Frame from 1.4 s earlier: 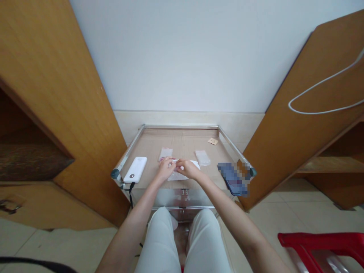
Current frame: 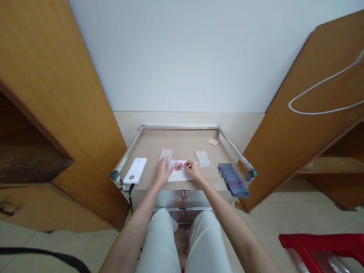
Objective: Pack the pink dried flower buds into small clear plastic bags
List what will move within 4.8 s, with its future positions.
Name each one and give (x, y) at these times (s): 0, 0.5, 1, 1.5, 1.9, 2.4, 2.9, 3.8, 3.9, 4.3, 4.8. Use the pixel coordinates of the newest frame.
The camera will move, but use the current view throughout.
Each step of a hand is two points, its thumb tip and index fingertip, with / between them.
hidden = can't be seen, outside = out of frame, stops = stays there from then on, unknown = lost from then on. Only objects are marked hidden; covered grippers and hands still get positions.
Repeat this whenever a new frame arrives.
right hand: (185, 166)/(184, 166) (179, 168)/(181, 170) (182, 163)/(183, 165) (178, 158)/(176, 161) (178, 170)/(179, 172) (179, 166)/(180, 168) (176, 157)/(175, 161) (184, 165)/(181, 166) unknown

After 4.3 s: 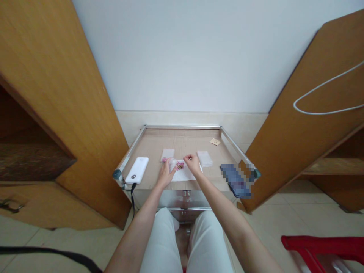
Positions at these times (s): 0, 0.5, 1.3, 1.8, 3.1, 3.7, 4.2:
right hand: (184, 159)/(184, 159) (185, 160)/(180, 158) (186, 162)/(184, 163) (177, 155)/(177, 155) (186, 164)/(183, 164) (176, 155)/(175, 155) (181, 157)/(179, 160)

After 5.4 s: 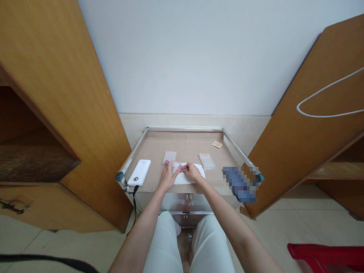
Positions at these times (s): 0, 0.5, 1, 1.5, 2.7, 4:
small clear plastic bag: (175, 167) (176, 167) (176, 168) (181, 170) (180, 179) (180, 182)
left hand: (178, 170)/(174, 161) (178, 170)/(174, 161) (178, 169)/(173, 160) (181, 164)/(177, 159) (181, 170)/(181, 170) (181, 171)/(181, 173)
right hand: (184, 169)/(184, 169) (181, 161)/(181, 161) (180, 165)/(181, 166) (186, 161)/(186, 164) (185, 170)/(183, 172) (184, 172)/(182, 173)

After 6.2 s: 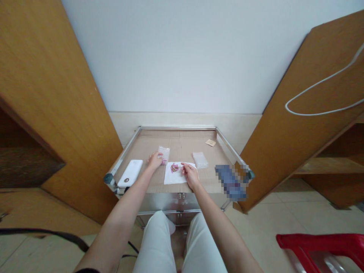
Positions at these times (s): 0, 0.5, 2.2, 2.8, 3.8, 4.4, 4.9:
small clear plastic bag: (200, 159) (200, 159) (191, 153) (176, 167) (174, 174) stops
left hand: (162, 158)/(162, 156) (159, 157)/(160, 156) (165, 164)/(165, 165) (171, 165)/(171, 163) (173, 166)/(174, 170) stops
right hand: (184, 163)/(181, 164) (184, 164)/(181, 164) (195, 157)/(191, 154) (176, 171)/(176, 170) (176, 168)/(175, 171) (173, 169)/(175, 173) (178, 167)/(180, 169)

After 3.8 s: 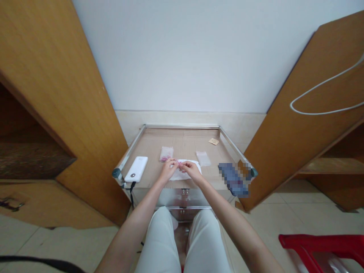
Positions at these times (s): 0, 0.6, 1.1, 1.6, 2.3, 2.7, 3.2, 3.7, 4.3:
small clear plastic bag: (178, 171) (178, 170) (178, 169) (177, 170) (176, 169) (173, 165) stops
left hand: (178, 163)/(178, 167) (178, 163)/(178, 168) (177, 165)/(177, 169) (176, 165)/(177, 169) (180, 174)/(178, 160) (176, 166)/(172, 158) stops

